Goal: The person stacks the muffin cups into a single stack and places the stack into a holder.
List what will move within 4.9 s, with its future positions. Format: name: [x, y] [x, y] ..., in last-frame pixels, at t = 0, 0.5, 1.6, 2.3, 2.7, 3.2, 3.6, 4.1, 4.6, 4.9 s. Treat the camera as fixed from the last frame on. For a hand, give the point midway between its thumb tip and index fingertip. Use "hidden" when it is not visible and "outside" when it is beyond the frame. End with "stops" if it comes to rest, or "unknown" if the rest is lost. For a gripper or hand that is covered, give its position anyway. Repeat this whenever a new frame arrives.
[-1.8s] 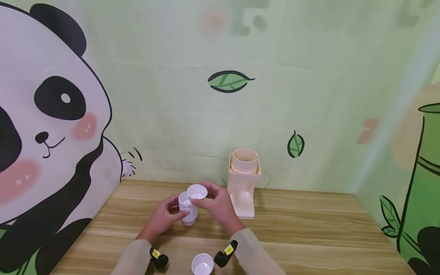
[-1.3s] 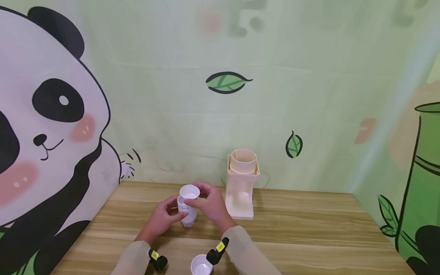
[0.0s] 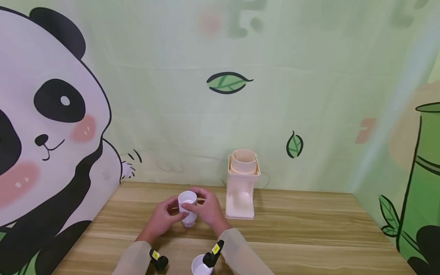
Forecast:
right hand: [186, 192] [186, 192] [192, 194] [206, 217] [207, 238] [204, 251] [203, 253] stops

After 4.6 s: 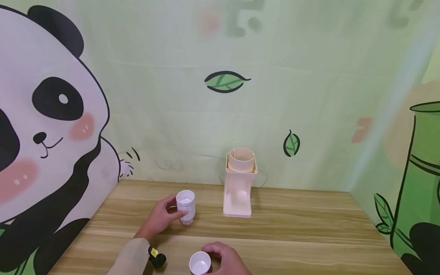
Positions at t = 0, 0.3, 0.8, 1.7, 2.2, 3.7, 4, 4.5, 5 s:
white muffin cup: [200, 264] [200, 263] [201, 262] [203, 243] [203, 224] [190, 192] [188, 192] [185, 194] [185, 198]
right hand: [200, 253] [199, 252] [199, 251] [201, 233] [201, 215] [189, 185] [187, 185] [184, 187] [183, 191]

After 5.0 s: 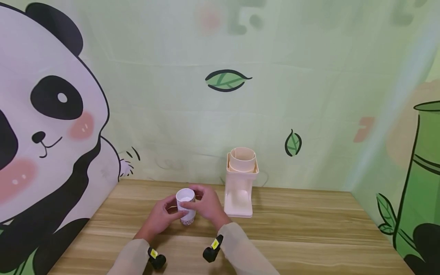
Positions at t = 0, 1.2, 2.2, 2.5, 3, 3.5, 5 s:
stack of white muffin cups: [186, 212] [186, 212] [186, 209] [186, 209] [188, 210] [193, 211] [218, 203]
white muffin cup: [186, 198] [186, 198] [185, 198] [185, 198] [188, 198] [193, 199] [219, 189]
left hand: [187, 198] [187, 198] [183, 198] [182, 198] [185, 197] [189, 197] [213, 190]
right hand: [183, 191] [184, 192] [188, 196] [189, 196] [191, 196] [196, 198] [219, 190]

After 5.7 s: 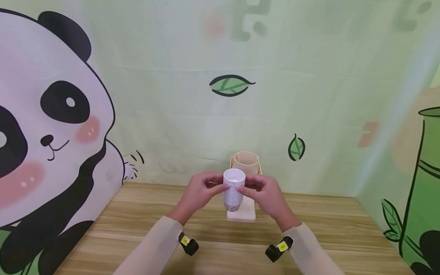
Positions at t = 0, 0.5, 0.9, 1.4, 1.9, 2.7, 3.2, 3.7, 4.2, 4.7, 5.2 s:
stack of white muffin cups: [234, 191] [242, 175] [247, 163] [247, 154] [249, 146] [249, 147] [248, 151] [247, 153] [247, 155] stops
white muffin cup: [234, 177] [243, 161] [247, 149] [248, 139] [250, 132] [250, 134] [248, 140] [248, 144] [248, 147] [247, 149] [247, 151]
left hand: [227, 180] [235, 165] [239, 152] [239, 142] [241, 136] [241, 136] [241, 141] [240, 145] [240, 148] stops
right hand: [234, 180] [242, 166] [247, 154] [248, 143] [250, 137] [250, 138] [248, 143] [247, 147] [247, 149] stops

